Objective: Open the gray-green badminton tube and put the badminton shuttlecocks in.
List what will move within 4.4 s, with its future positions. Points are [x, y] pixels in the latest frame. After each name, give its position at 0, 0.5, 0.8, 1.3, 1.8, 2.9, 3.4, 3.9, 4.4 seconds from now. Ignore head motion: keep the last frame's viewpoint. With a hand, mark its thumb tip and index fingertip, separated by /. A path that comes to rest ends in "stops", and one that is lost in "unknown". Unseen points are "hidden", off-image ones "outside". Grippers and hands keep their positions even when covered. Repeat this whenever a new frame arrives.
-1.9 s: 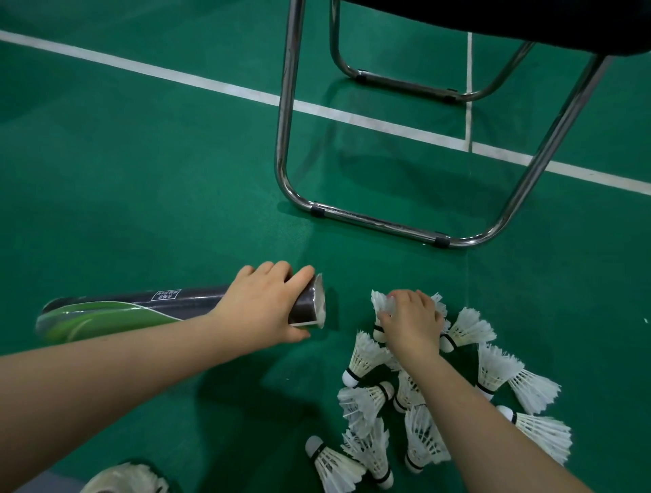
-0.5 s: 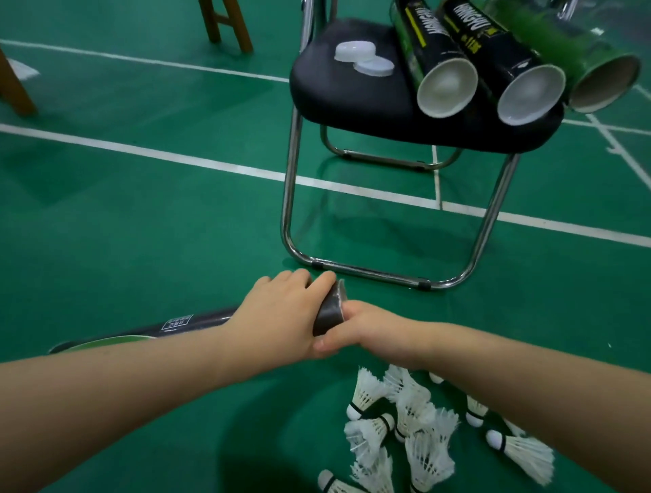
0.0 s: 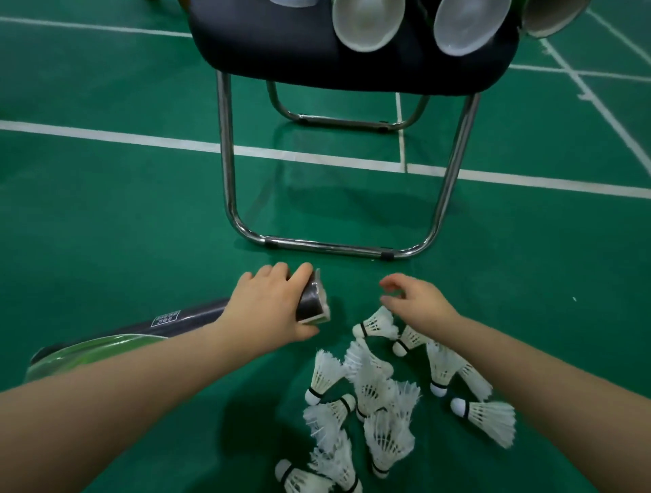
gray-green shuttlecock tube: [183, 333] [222, 348] [215, 348] [244, 348] [275, 344] [282, 343] [300, 339] [271, 368] [258, 372]
white feather shuttlecock: [376, 325] [371, 319] [374, 287] [364, 296] hidden hidden hidden hidden hidden
white feather shuttlecock: [410, 340] [410, 340] [410, 340] [410, 340] [410, 340] [406, 294] hidden hidden hidden
white feather shuttlecock: [442, 368] [442, 368] [442, 368] [442, 368] [442, 368] [442, 368] [442, 368] [421, 376] [408, 308]
left hand: [325, 320]/[312, 256] [347, 330]/[333, 273] [340, 325]/[323, 270] [363, 324]/[349, 270] [390, 341]/[379, 282] [396, 328]/[379, 269] [415, 335]/[404, 273] [392, 361]/[383, 302] [380, 355]/[369, 299]
right hand: [378, 294]/[376, 282] [380, 301]/[379, 310] [393, 276]/[386, 289] [356, 333]/[335, 330] [430, 296]/[423, 298] [397, 325]/[393, 332] [418, 288]/[416, 301] [407, 359]/[405, 352] [403, 307]/[399, 307]

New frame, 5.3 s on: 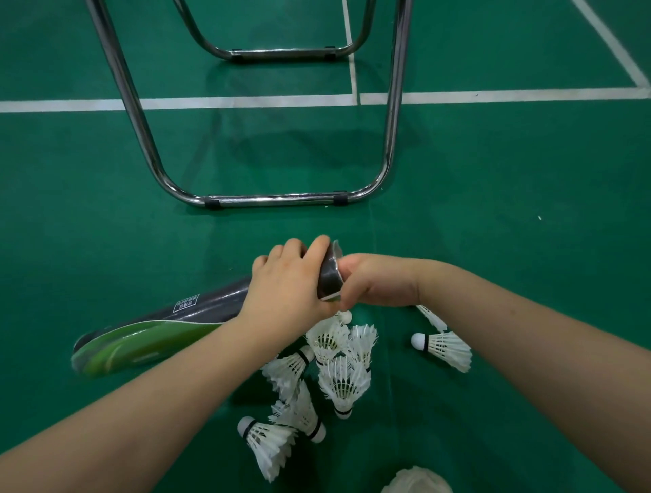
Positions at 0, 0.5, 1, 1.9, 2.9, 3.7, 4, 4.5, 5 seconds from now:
gray-green shuttlecock tube: [206, 313] [265, 309] [277, 312] [187, 241] [33, 98] [52, 87] [62, 100] [7, 108] outside
left hand: [347, 289]/[328, 228] [398, 309]/[393, 251] [406, 320]/[403, 261] [324, 228]/[274, 126] outside outside outside outside outside
right hand: [344, 309]/[312, 307] [433, 276]/[426, 284] [447, 299]/[439, 302] [337, 188]/[329, 205] outside outside outside outside unknown

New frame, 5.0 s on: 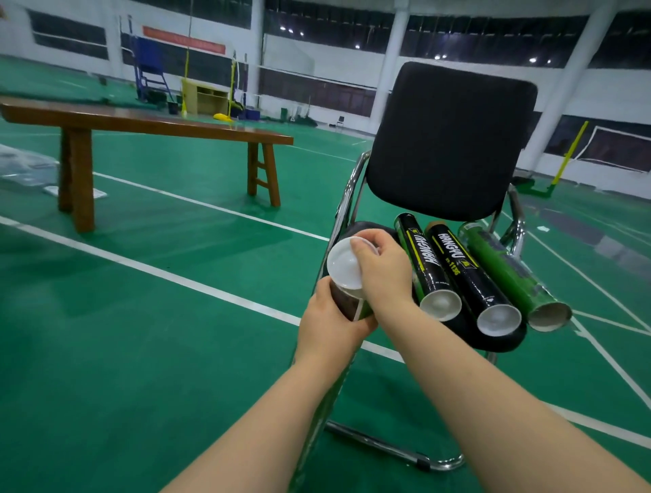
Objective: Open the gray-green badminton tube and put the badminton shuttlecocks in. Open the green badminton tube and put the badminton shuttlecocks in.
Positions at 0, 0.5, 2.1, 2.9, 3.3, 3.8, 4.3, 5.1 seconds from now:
gray-green shuttlecock tube: [325, 396] [343, 370] [345, 457] [457, 350] [611, 246] [560, 263] [511, 273] [525, 272]
white plastic tube lid: [351, 263] [388, 268] [386, 317] [499, 329] outside [570, 317] [514, 318] [531, 319]
black and green Hangyu tube: [469, 276] [469, 276] [469, 276] [469, 276] [469, 276] [469, 276] [494, 266] [559, 339]
left hand: [378, 313]/[348, 284] [413, 308]/[374, 255] [399, 353]/[390, 313] [507, 372]/[476, 278] [612, 304]/[609, 233] [522, 312]/[555, 260] [510, 337]/[516, 277] [530, 344]/[539, 271]
right hand: [357, 236]/[352, 238] [388, 239]/[382, 250] [350, 315]/[369, 287] [461, 363]/[468, 280] [595, 297]/[650, 229] [527, 329]/[566, 285] [483, 335]/[511, 290] [517, 320]/[527, 293]

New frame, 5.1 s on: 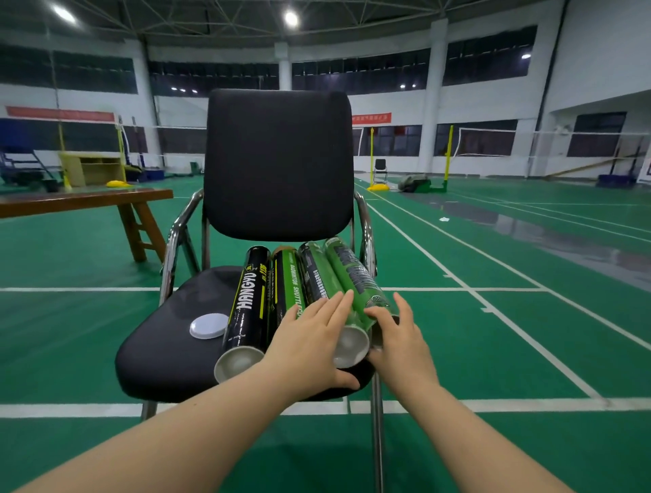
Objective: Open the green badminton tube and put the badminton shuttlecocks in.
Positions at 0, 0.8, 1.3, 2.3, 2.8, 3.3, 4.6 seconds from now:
gray-green shuttlecock tube: [328, 290] outside outside outside outside outside hidden
green shuttlecock tube: [359, 280] [221, 250] outside outside outside outside outside
white plastic tube lid: [348, 347] [309, 389] [309, 389] [309, 389] [309, 389] [309, 389] hidden
left hand: [364, 375]/[353, 282] [297, 382]/[310, 195] unknown
right hand: [360, 343]/[363, 307] [248, 402]/[286, 304] unknown

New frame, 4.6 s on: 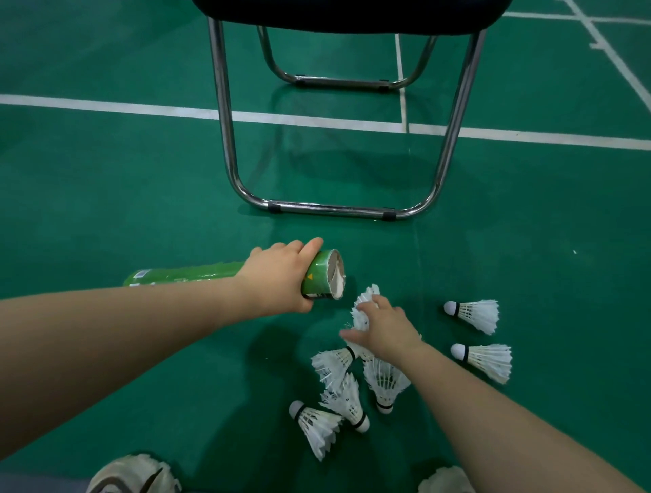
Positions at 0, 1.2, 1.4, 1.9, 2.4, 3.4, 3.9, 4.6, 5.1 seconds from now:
green shuttlecock tube: [236, 278] [242, 259] [242, 259] [254, 262] [254, 253] [245, 285] [197, 330] [177, 325] [186, 316]
white feather shuttlecock: [366, 305] [372, 206] [362, 213] [371, 222] [362, 223] hidden hidden hidden hidden
white feather shuttlecock: [362, 344] [358, 242] [343, 251] [344, 252] hidden hidden hidden hidden hidden
white feather shuttlecock: [333, 365] [333, 365] [333, 365] [333, 365] [333, 365] [333, 365] [333, 365] [317, 277] [269, 248]
left hand: [317, 292]/[322, 229] [312, 268]/[310, 204] [311, 268]/[309, 204] [324, 275]/[322, 205] [326, 262]/[317, 200] [320, 298]/[324, 242] [262, 336]/[258, 285] [253, 315]/[243, 268] [270, 297]/[254, 253]
right hand: [340, 331]/[356, 303] [385, 215]/[383, 219] [356, 228]/[361, 222] [347, 232]/[363, 227] [373, 225]/[372, 250] [326, 256]/[333, 275] [299, 364]/[288, 334] [322, 260]/[328, 255] [268, 262]/[265, 265]

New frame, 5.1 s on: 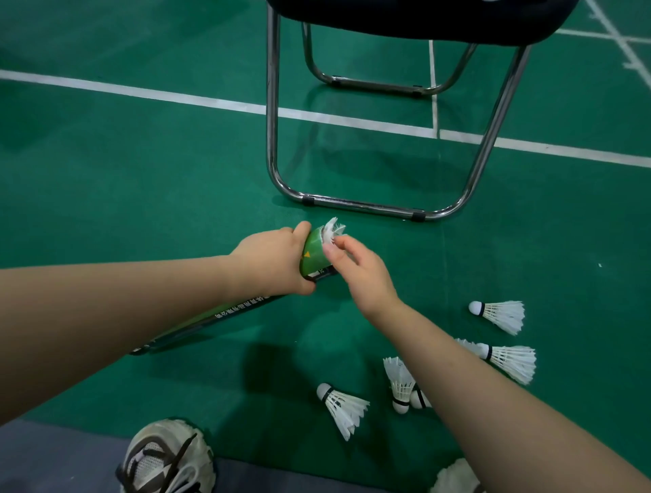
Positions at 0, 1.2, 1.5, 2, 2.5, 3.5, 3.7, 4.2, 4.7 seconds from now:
green shuttlecock tube: [239, 292] [240, 330] [214, 349] [228, 324] [232, 318] [276, 330] [276, 334] [301, 327] [311, 320]
white feather shuttlecock: [400, 383] [400, 383] [400, 383] [400, 383] [400, 383] [400, 383] [405, 382] [452, 330] hidden
white feather shuttlecock: [343, 409] [343, 409] [346, 405] [382, 340] [346, 318] hidden hidden hidden hidden
left hand: [316, 281]/[303, 239] [315, 356]/[321, 303] [302, 386]/[316, 328] [303, 344]/[306, 290] [311, 337]/[312, 287] [355, 354]/[356, 301] [358, 362]/[361, 312] [374, 348]/[373, 300] [380, 340]/[373, 295]
right hand: [324, 246]/[318, 250] [360, 357]/[378, 351] [341, 416]/[373, 406] [406, 359]/[407, 337] [360, 337]/[364, 329] [410, 325]/[399, 330] [392, 366]/[405, 350] [457, 310]/[450, 321] [378, 307]/[372, 323]

